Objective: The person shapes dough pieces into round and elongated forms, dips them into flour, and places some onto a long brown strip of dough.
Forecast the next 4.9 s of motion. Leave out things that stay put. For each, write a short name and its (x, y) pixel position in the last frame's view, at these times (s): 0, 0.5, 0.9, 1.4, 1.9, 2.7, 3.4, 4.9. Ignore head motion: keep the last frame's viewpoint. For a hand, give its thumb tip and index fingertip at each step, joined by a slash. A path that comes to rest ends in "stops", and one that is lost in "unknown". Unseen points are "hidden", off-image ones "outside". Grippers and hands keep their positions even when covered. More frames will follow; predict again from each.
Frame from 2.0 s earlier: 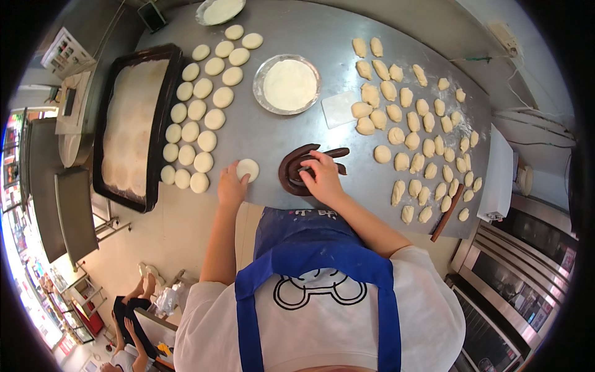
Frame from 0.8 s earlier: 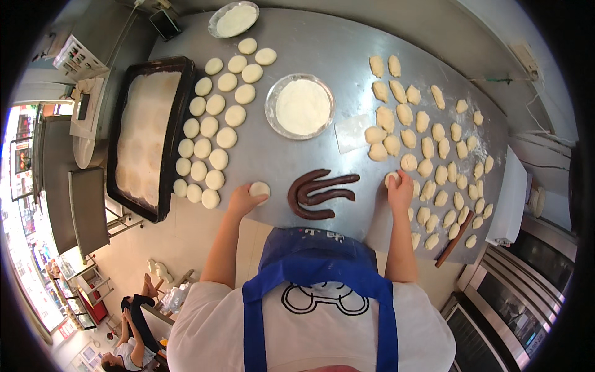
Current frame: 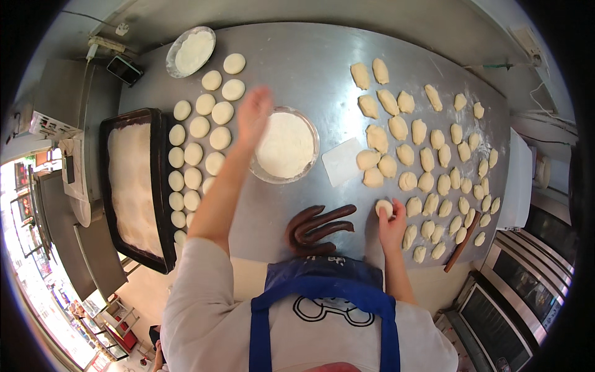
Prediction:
pale dough piece: (384, 208) (313, 235) (328, 266) (330, 255) (329, 261) (327, 273) (337, 281) (326, 279)
small brown paste piece: hidden hidden hidden hidden hidden (360, 230) (341, 267) (324, 264)
left hand: (268, 98)/(268, 90) (298, 215)/(320, 212) (313, 246)/(332, 234) (332, 245)/(336, 235) (342, 249)/(339, 216) (330, 261)/(335, 253) (334, 260)/(343, 251) (315, 260)/(322, 239)
right hand: (381, 210)/(391, 201) (334, 230)/(339, 212) (331, 255)/(329, 243) (344, 226)/(349, 214) (347, 227)/(353, 224) (365, 212)/(357, 226) (347, 271)/(347, 263) (329, 275)/(323, 264)

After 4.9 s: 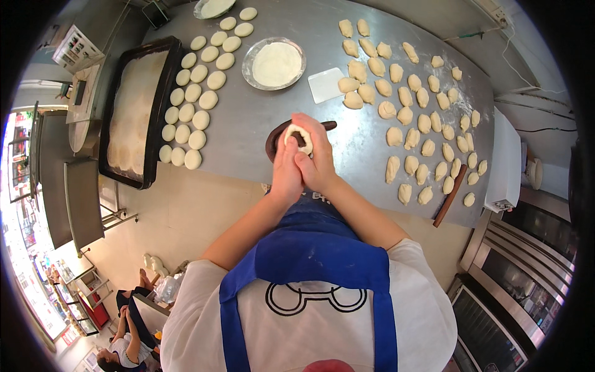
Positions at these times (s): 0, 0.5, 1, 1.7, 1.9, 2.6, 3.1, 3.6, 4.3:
pale dough piece: (298, 140) hidden hidden hidden hidden hidden (235, 158) (232, 154) (238, 156)
left hand: (290, 138)/(299, 124) (289, 138)/(287, 127) (293, 134)/(311, 129) (278, 134)/(299, 131) (245, 146)/(270, 135) (247, 142)/(227, 127) (248, 132)/(232, 111) (238, 157)/(225, 151) (238, 133)/(232, 134)
right hand: (302, 143)/(296, 125) (298, 144)/(298, 147) (303, 135)/(291, 117) (276, 148)/(272, 133) (258, 154)/(254, 141) (314, 147)/(317, 128) (308, 152)/(309, 136) (314, 150)/(316, 140) (320, 153)/(321, 148)

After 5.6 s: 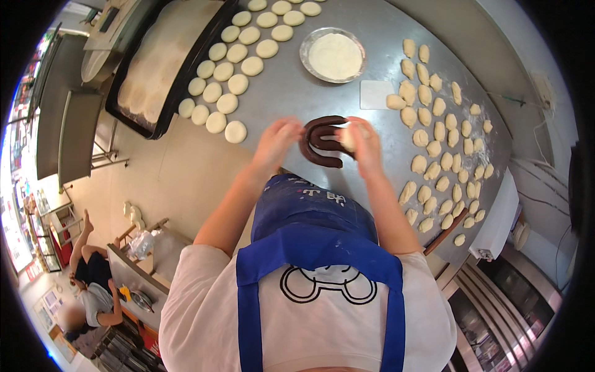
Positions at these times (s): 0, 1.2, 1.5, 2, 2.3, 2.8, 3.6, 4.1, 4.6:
pale dough piece: (348, 138) hidden hidden (317, 161) (324, 161) (324, 160) (325, 158) (338, 161) (341, 155)
small brown paste piece: hidden hidden hidden hidden hidden (350, 153) (374, 154) (382, 155) (346, 156)
left hand: (289, 121)/(293, 118) (319, 132)/(345, 133) (330, 142)/(341, 138) (311, 133)/(335, 140) (333, 154)/(334, 152) (333, 177)/(344, 146) (329, 144)/(334, 148) (340, 148)/(349, 153) (344, 146)/(355, 144)
right hand: (351, 124)/(347, 119) (330, 147)/(325, 150) (334, 149)/(325, 130) (319, 141)/(314, 143) (353, 146)/(354, 140) (347, 154)/(353, 153) (381, 137)/(375, 149) (387, 141)/(375, 149) (351, 166)/(355, 152)

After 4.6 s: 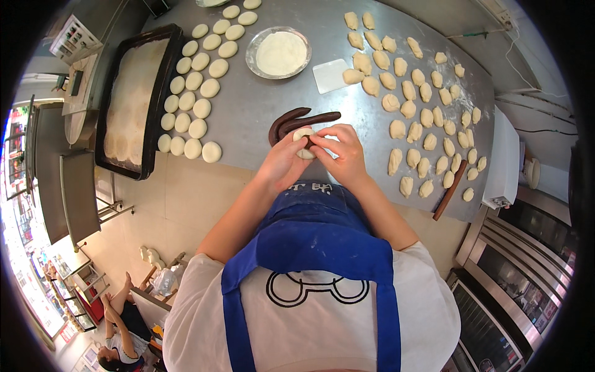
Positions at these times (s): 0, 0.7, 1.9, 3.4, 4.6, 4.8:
pale dough piece: (304, 143) (309, 132) hidden hidden hidden (244, 143)
left hand: (303, 133)/(316, 128) (310, 132)/(317, 118) (269, 114)/(285, 110) (274, 105)/(297, 105) (261, 121)/(246, 102) (258, 121)/(242, 100)
right hand: (316, 150)/(314, 136) (312, 123)/(303, 121) (274, 114)/(263, 99) (279, 115)/(277, 109) (311, 135)/(315, 114) (315, 139)/(319, 119)

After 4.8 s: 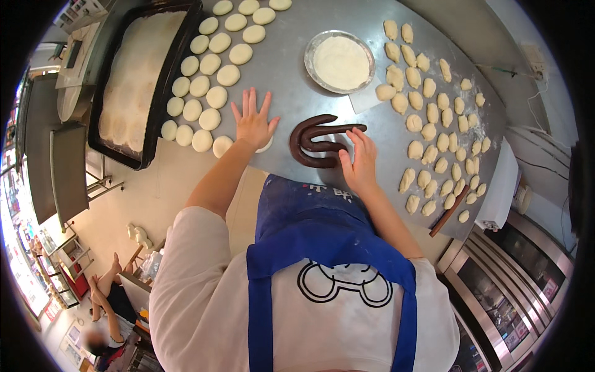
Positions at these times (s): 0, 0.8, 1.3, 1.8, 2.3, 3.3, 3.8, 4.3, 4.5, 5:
pale dough piece: (263, 143) (259, 135) (236, 124) stops
pale dough piece: (386, 92) (386, 92) (385, 87) (404, 109) (386, 149) (355, 155) (351, 164) (327, 162) (323, 180) (331, 176)
white plastic dough scraper: (366, 98) (366, 98) (366, 98) (377, 108) (372, 123) stops
left hand: (279, 119)/(264, 94) (260, 137)/(250, 133) (239, 137)/(229, 129) (306, 168)/(304, 156) (359, 155)/(359, 150) (349, 151)/(361, 140) (332, 146)/(345, 134) (290, 136)/(328, 131) (316, 151)/(335, 150) (335, 180)/(328, 145)
right hand: (341, 154)/(349, 135) (330, 159)/(331, 150) (383, 95)/(379, 86) (396, 121)/(400, 112) (376, 147)/(385, 135) (356, 153)/(349, 142) (349, 147)/(339, 150) (326, 140)/(314, 133) (310, 146)/(307, 149) (344, 150)/(348, 141)

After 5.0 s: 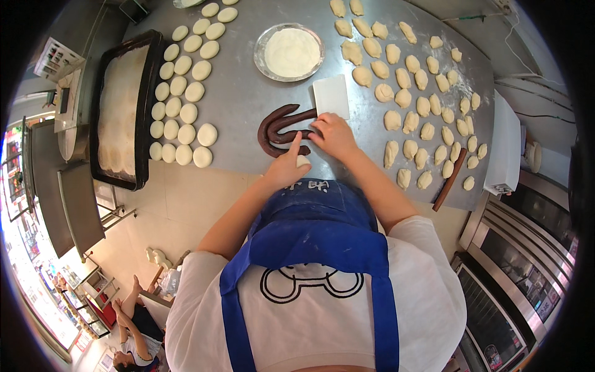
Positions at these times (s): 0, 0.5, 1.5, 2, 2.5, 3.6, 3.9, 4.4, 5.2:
pale dough piece: (301, 162) (298, 156) (292, 144) (297, 154) (303, 149) (279, 126) (273, 120) (276, 117) (276, 115)
small brown paste piece: hidden (310, 137) (323, 123) (315, 134) (304, 150) hidden hidden hidden hidden
left hand: (308, 166)/(296, 134) (310, 171)/(300, 133) (294, 135)/(301, 133) (295, 132)/(310, 124) (303, 145)/(315, 133) (275, 124)/(267, 109) (277, 116)/(280, 102) (259, 107)/(283, 105) (262, 100)/(282, 96)
right hand: (315, 135)/(316, 125) (308, 140)/(312, 136) (333, 109)/(320, 116) (300, 148)/(298, 124) (308, 143)/(299, 132) (264, 130)/(274, 128) (280, 100)/(262, 100) (276, 103)/(269, 99) (272, 109)/(266, 101)

